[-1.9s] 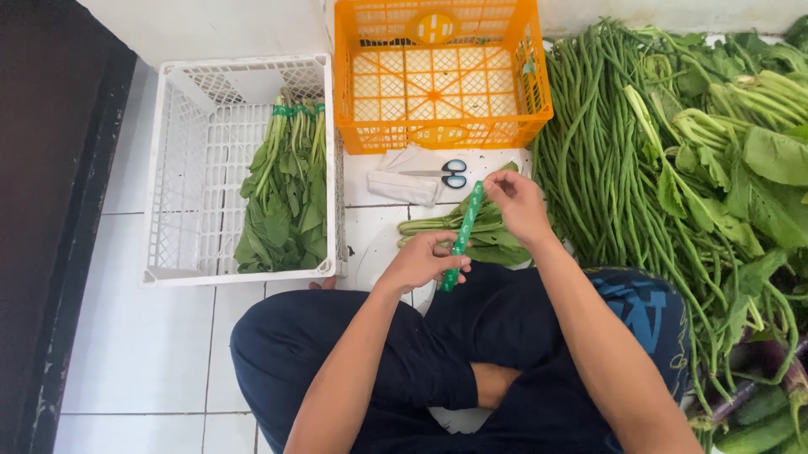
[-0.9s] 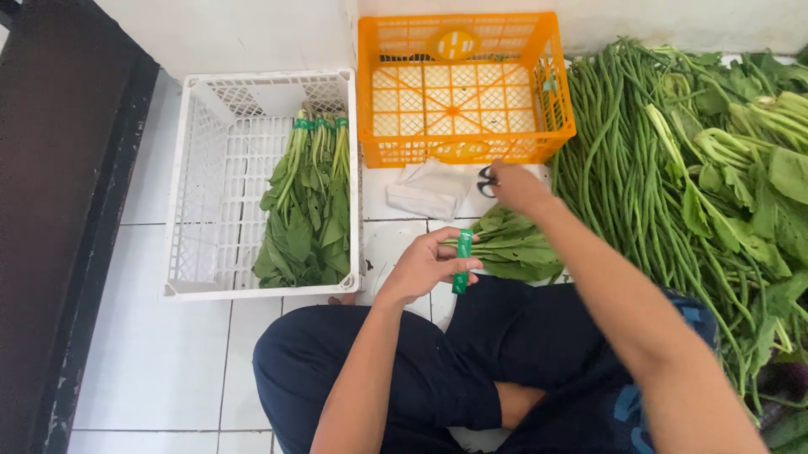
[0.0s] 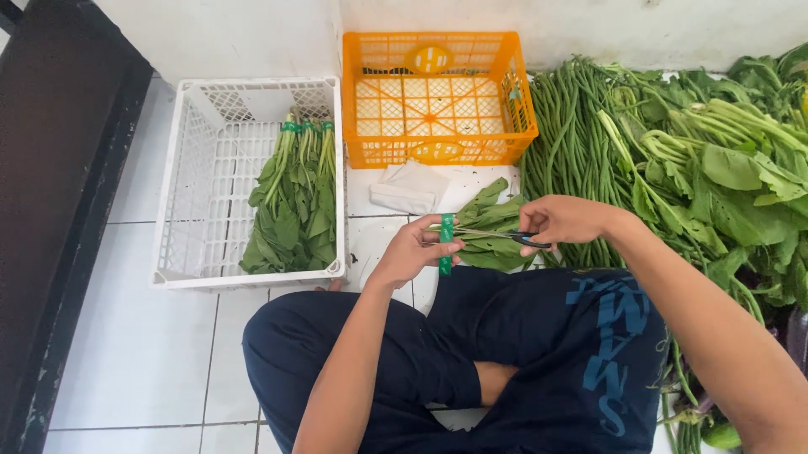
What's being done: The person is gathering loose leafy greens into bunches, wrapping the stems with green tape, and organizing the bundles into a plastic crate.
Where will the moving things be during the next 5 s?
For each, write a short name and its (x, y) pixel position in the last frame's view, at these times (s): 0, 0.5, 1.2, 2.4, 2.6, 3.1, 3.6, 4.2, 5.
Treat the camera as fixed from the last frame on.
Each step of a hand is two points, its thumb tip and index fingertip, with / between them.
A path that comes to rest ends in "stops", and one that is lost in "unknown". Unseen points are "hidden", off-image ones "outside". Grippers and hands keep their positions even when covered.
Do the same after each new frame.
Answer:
roll of green tape: (446, 252) (447, 254) (444, 250) (440, 248) (436, 250) (391, 236) (370, 246) (377, 245) (377, 245)
black and blue handled scissors: (505, 235) (496, 232) (497, 192) (452, 180) stops
bunch of leafy greens: (484, 232) (484, 232) (484, 232) (484, 232) (484, 232) (484, 232) (484, 232) (479, 225) (461, 235)
strip of green tape: (447, 222) (448, 223) (446, 220) (439, 222) (446, 213) (463, 160) (449, 183) (427, 185) (442, 174)
left hand: (455, 249)/(455, 223) (457, 251)/(458, 224) (457, 252)/(455, 221) (445, 262)/(450, 227) (443, 265)/(448, 234) (394, 250)/(398, 223) (405, 260)/(405, 229) (439, 242)/(439, 206) (445, 219)/(444, 209)
right hand: (521, 253)/(529, 243) (509, 248)/(519, 238) (517, 207)/(523, 195) (447, 216)/(430, 202) (460, 200)/(447, 188) (490, 170)/(485, 160) (453, 240)/(455, 200) (445, 242)/(450, 215) (442, 226)/(464, 209)

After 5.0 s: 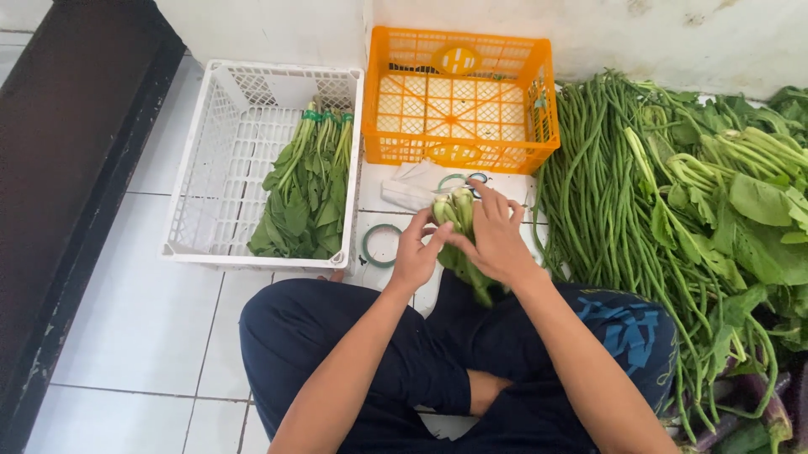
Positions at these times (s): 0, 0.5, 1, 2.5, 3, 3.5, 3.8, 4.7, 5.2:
bunch of leafy greens: (465, 242) (449, 243) (443, 248) (429, 267) (431, 262) stops
strip of green tape: (452, 178) (436, 176) (427, 179) (443, 140) (441, 188) (421, 186) stops
left hand: (450, 223)/(451, 214) (414, 214)/(417, 198) (447, 216)/(421, 192) (444, 216)/(435, 217) (432, 202)/(426, 206) (421, 196)/(422, 203) (421, 194)/(420, 204) (425, 196)/(417, 202) (426, 196)/(424, 201)
right hand: (446, 231)/(471, 216) (433, 223)/(457, 212) (430, 218)/(445, 212) (431, 201)/(472, 161) (434, 199)/(478, 171) (416, 196)/(455, 180) (416, 195)/(453, 182) (423, 195)/(458, 184) (427, 196)/(462, 188)

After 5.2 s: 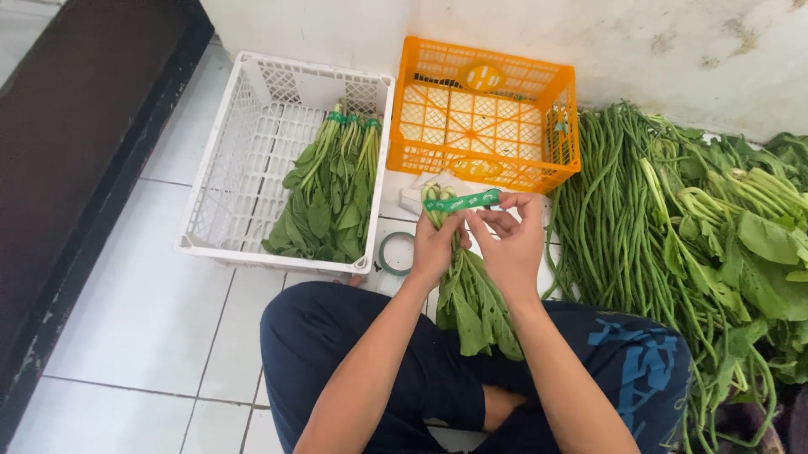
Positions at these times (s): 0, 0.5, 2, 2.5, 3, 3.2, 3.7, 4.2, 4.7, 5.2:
bunch of leafy greens: (465, 274) (460, 305) (457, 309) (459, 305) (461, 269) (453, 263) (443, 251) (434, 245) (434, 245) (459, 251)
strip of green tape: (462, 202) (452, 225) (445, 250) (449, 244) (460, 213) (460, 208) (453, 195) (457, 197) (460, 198) (464, 200)
left hand: (459, 212)/(456, 217) (455, 243)/(464, 209) (453, 270)/(495, 212) (462, 259)/(492, 225) (481, 212)/(455, 207) (472, 209)/(445, 202) (456, 211)/(434, 195) (457, 212)/(434, 194) (447, 200)/(434, 189) (472, 206)/(446, 183)
right hand: (466, 213)/(502, 209) (475, 227)/(503, 227) (454, 239)/(483, 234) (461, 229)/(471, 227) (453, 235)/(489, 227) (446, 217)/(483, 218) (450, 207)/(454, 209) (438, 206)/(440, 209) (435, 208)/(436, 207) (446, 201)/(483, 172)

